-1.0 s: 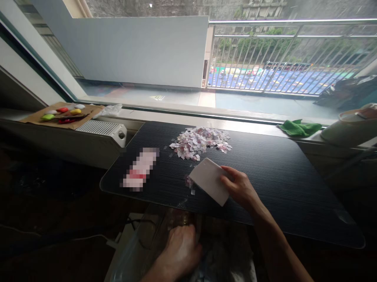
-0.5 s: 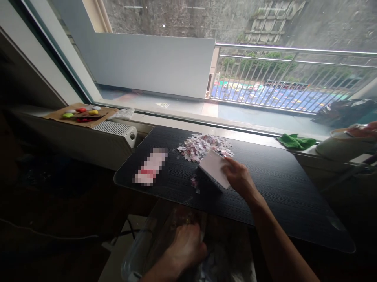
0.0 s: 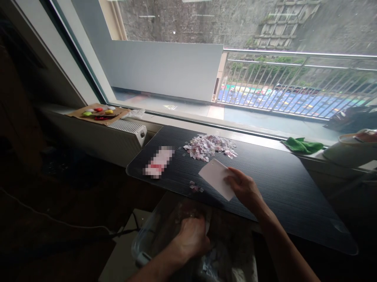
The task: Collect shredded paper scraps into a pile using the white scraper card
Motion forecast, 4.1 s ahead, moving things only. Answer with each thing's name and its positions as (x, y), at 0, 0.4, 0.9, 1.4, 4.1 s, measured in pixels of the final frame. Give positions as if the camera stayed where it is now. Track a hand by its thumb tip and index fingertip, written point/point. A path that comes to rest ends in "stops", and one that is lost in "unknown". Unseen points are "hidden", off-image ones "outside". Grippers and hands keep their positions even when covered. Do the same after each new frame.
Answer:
white scraper card: (217, 179) (216, 190) (215, 185) (202, 193) (226, 153)
pile of shredded paper scraps: (209, 146) (209, 146) (209, 146) (209, 146) (214, 156)
patterned fabric bag: (227, 255) (232, 260) (231, 260) (231, 261) hidden
right hand: (229, 178)/(226, 170) (227, 186)/(222, 180) (227, 182)/(222, 174) (214, 187)/(207, 180) (235, 151)/(229, 149)

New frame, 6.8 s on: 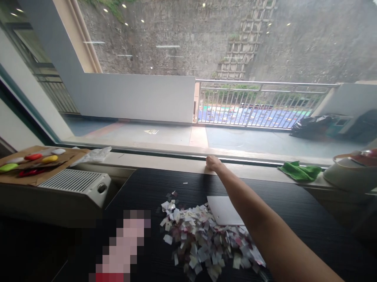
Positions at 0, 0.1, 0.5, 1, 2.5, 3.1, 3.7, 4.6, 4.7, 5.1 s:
white scraper card: (225, 211) (225, 211) (225, 211) (222, 204) (299, 277) outside outside outside outside outside
right hand: (203, 166)/(204, 163) (203, 166)/(204, 164) (206, 190)/(205, 192) (245, 224)/(226, 204) outside outside outside outside outside outside

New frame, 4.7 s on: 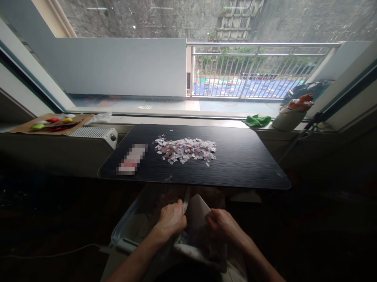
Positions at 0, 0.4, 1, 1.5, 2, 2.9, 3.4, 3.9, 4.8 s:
white scraper card: (199, 213) (214, 192) (239, 162) (224, 158) (221, 166) (220, 172) (199, 150) (196, 150) (217, 155)
patterned fabric bag: (201, 234) (201, 231) (210, 228) (211, 226) (201, 225) stops
left hand: (179, 216)/(180, 209) (178, 214)/(179, 210) (183, 217)/(185, 206) (183, 217)/(186, 203) (175, 213)/(178, 205) (175, 213)/(178, 206) (174, 217)/(177, 207) (175, 218)/(177, 207) (175, 216)/(177, 210)
right hand: (211, 215)/(212, 226) (224, 200)/(221, 201) (244, 173)/(245, 170) (229, 166)/(229, 166) (228, 172)/(229, 170) (227, 176)/(229, 174) (207, 157)/(207, 155) (205, 157)/(205, 153) (224, 163)/(224, 161)

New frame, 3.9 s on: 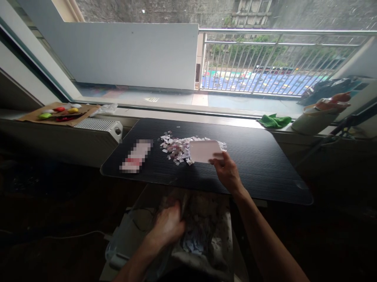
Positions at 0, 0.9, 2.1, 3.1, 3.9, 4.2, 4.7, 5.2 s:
white scraper card: (206, 152) (229, 159) (225, 165) (220, 162) (216, 165) (218, 168) (218, 171) (215, 174)
patterned fabric bag: (205, 233) (204, 235) (205, 235) (218, 242) (218, 243) (224, 245) (228, 246) (227, 246)
left hand: (178, 223)/(181, 210) (178, 221)/(181, 214) (179, 221)/(181, 214) (193, 225)/(193, 212) (193, 225)/(193, 213) (198, 226)/(198, 209) (202, 228)/(203, 205) (202, 228)/(203, 204)
right hand: (215, 161)/(215, 156) (236, 169)/(236, 166) (235, 173)/(235, 168) (228, 170)/(227, 165) (226, 175)/(226, 167) (227, 177)/(227, 171) (229, 181)/(227, 174) (226, 183)/(224, 179)

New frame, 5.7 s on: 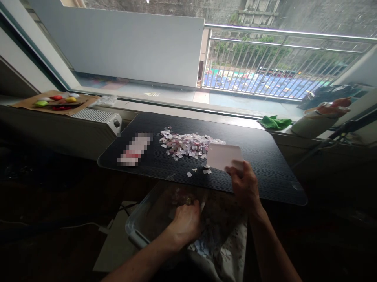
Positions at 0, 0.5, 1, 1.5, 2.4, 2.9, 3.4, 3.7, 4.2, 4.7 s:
white scraper card: (224, 157) (219, 159) (221, 157) (227, 164) (219, 167) (227, 163) (217, 173) (220, 163) (217, 173) (220, 175)
right hand: (231, 168)/(233, 162) (226, 169)/(227, 163) (228, 168)/(228, 162) (235, 174)/(236, 167) (231, 176)/(231, 168) (234, 175)/(234, 171) (229, 182)/(229, 178) (228, 174)/(229, 171) (227, 182)/(227, 178) (227, 186)/(229, 182)

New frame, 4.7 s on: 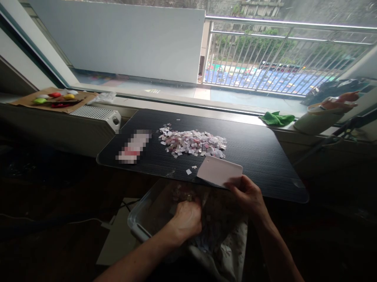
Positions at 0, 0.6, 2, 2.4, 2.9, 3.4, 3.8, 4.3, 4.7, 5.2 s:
white scraper card: (220, 172) (222, 171) (214, 165) (207, 169) (214, 167) (215, 175) (241, 165) (237, 166) (221, 173) (219, 171)
patterned fabric bag: (219, 237) (219, 236) (189, 221) (189, 221) (189, 221) (191, 222) (199, 227) stops
left hand: (195, 220)/(197, 205) (195, 221)/(197, 204) (161, 213)/(165, 205) (161, 212)/(165, 205) (162, 211)/(165, 206) (166, 210)/(167, 206) (173, 213)/(176, 207) (176, 213)/(179, 207) stops
right hand: (227, 183)/(228, 180) (227, 182)/(230, 179) (220, 174)/(222, 172) (215, 177)/(215, 174) (220, 178)/(221, 175) (223, 183)/(223, 179) (244, 178)/(247, 176) (243, 178)/(246, 177) (233, 181)/(232, 178) (228, 180)/(228, 177)

